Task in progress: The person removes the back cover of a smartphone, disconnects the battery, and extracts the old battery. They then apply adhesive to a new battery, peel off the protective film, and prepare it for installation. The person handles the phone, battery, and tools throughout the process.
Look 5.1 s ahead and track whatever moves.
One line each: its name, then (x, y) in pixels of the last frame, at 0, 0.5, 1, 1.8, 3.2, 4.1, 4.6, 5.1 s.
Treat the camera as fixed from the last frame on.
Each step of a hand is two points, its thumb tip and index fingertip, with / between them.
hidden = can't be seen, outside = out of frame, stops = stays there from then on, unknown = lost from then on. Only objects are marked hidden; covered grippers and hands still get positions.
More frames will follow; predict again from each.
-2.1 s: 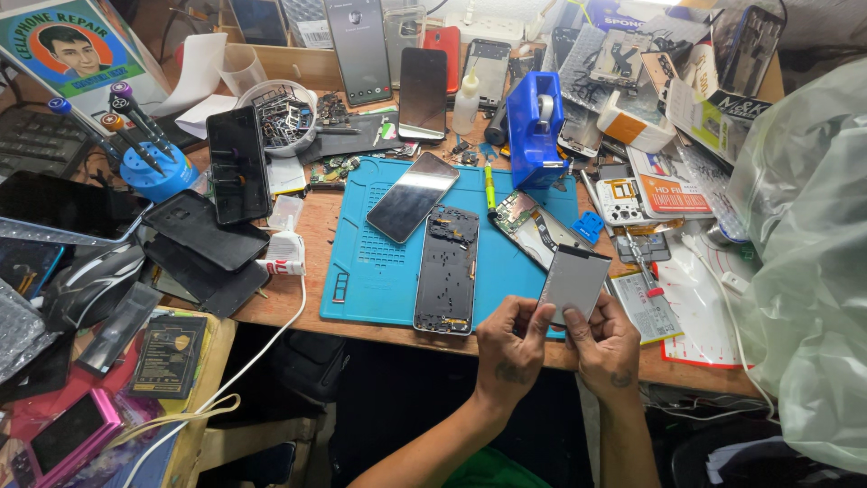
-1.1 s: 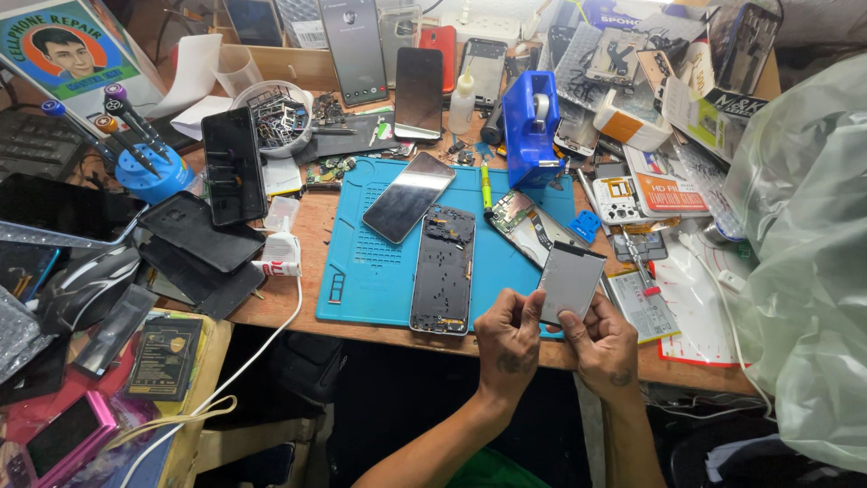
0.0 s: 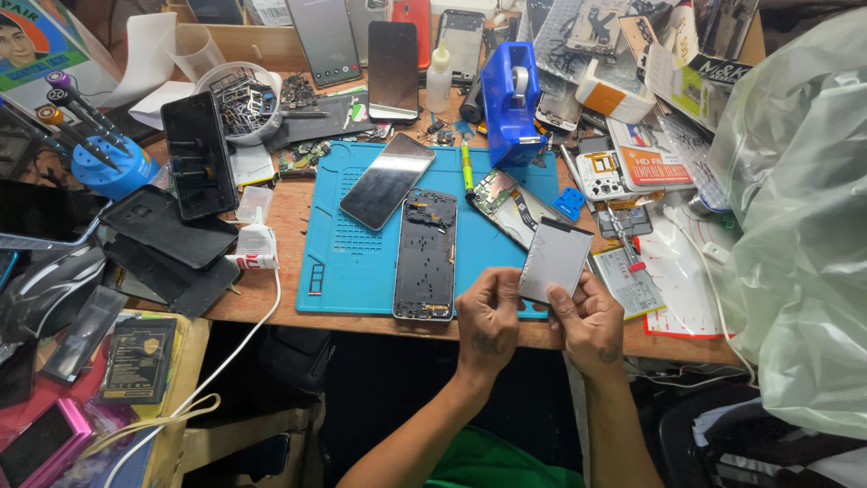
flat silver phone battery with white label: (554, 262) (548, 277) (551, 281) (538, 293) (503, 287) stops
left hand: (517, 271)/(528, 283) (536, 283)/(522, 309) (526, 275)/(515, 309) (536, 283)/(527, 278) (500, 306)/(498, 270) (502, 310)/(494, 273) (480, 311)/(500, 257) (481, 306)/(499, 245)
right hand: (552, 287)/(549, 276) (558, 287)/(551, 288) (558, 291)/(575, 249) (554, 285)/(556, 274) (527, 311)/(524, 284) (525, 305)/(510, 263) (525, 316)/(511, 268) (515, 298)/(511, 257)

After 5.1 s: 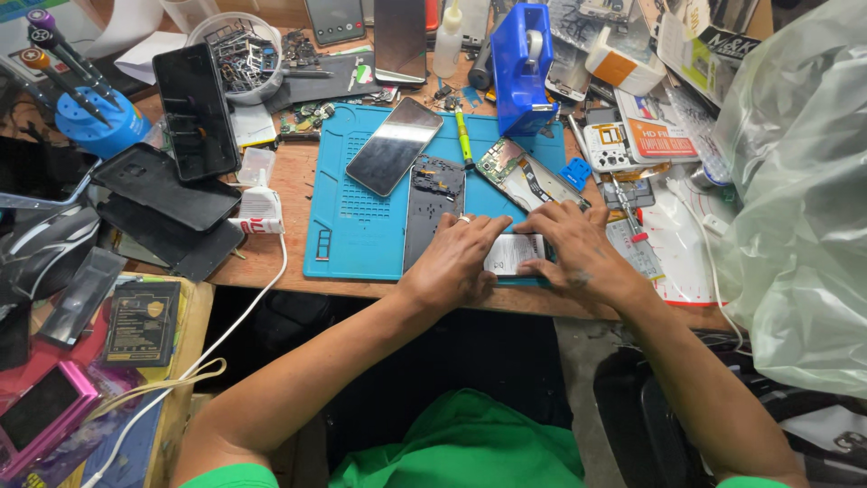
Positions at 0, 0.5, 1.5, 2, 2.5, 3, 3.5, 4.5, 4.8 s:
flat silver phone battery with white label: (508, 253) (508, 254) (507, 258) (510, 257) (512, 257) (518, 258) (548, 249) stops
left hand: (485, 277)/(505, 217) (488, 279)/(504, 219) (478, 283)/(496, 225) (476, 284)/(494, 223) (481, 288)/(496, 223) (508, 284)/(510, 232) (540, 238)/(536, 232) (531, 237)/(533, 245) (526, 236)/(530, 243)
right hand: (519, 270)/(515, 229) (517, 267)/(525, 223) (505, 317)/(498, 276) (539, 319)/(535, 281) (539, 314)/(531, 279) (567, 291)/(577, 266) (567, 275)/(574, 249) (575, 266)/(561, 242) (566, 264)/(554, 264)

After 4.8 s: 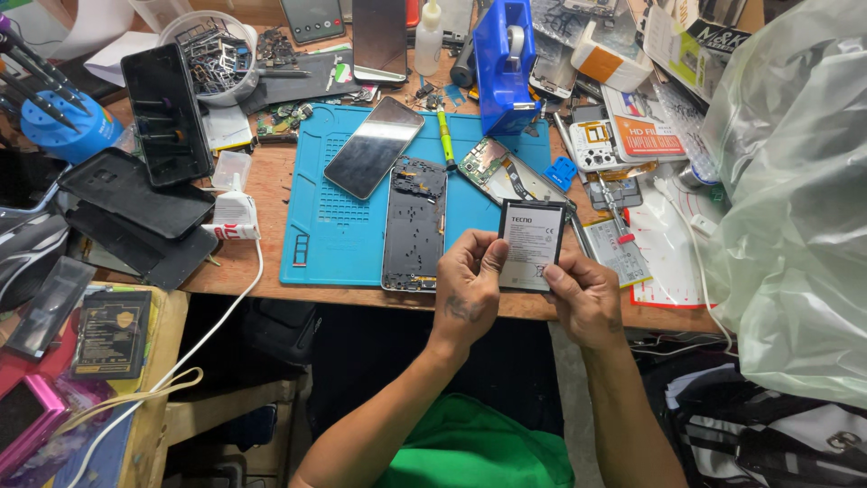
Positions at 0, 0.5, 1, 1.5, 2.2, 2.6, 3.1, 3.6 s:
flat silver phone battery with white label: (530, 245) (529, 248) (534, 256) (548, 235) (405, 213) (283, 194) (289, 191) (297, 190)
left hand: (507, 240)/(513, 247) (507, 243)/(510, 251) (511, 249)/(516, 256) (516, 260)/(519, 262) (379, 244)/(381, 236) (268, 210)/(271, 213) (292, 212)/(263, 193) (337, 227)/(269, 199)
right hand: (551, 267)/(539, 267) (558, 268)/(545, 257) (568, 254)/(560, 257) (563, 260)/(555, 262) (505, 257)/(505, 225) (498, 251)/(495, 231) (512, 252)/(509, 235) (515, 256)/(511, 241)

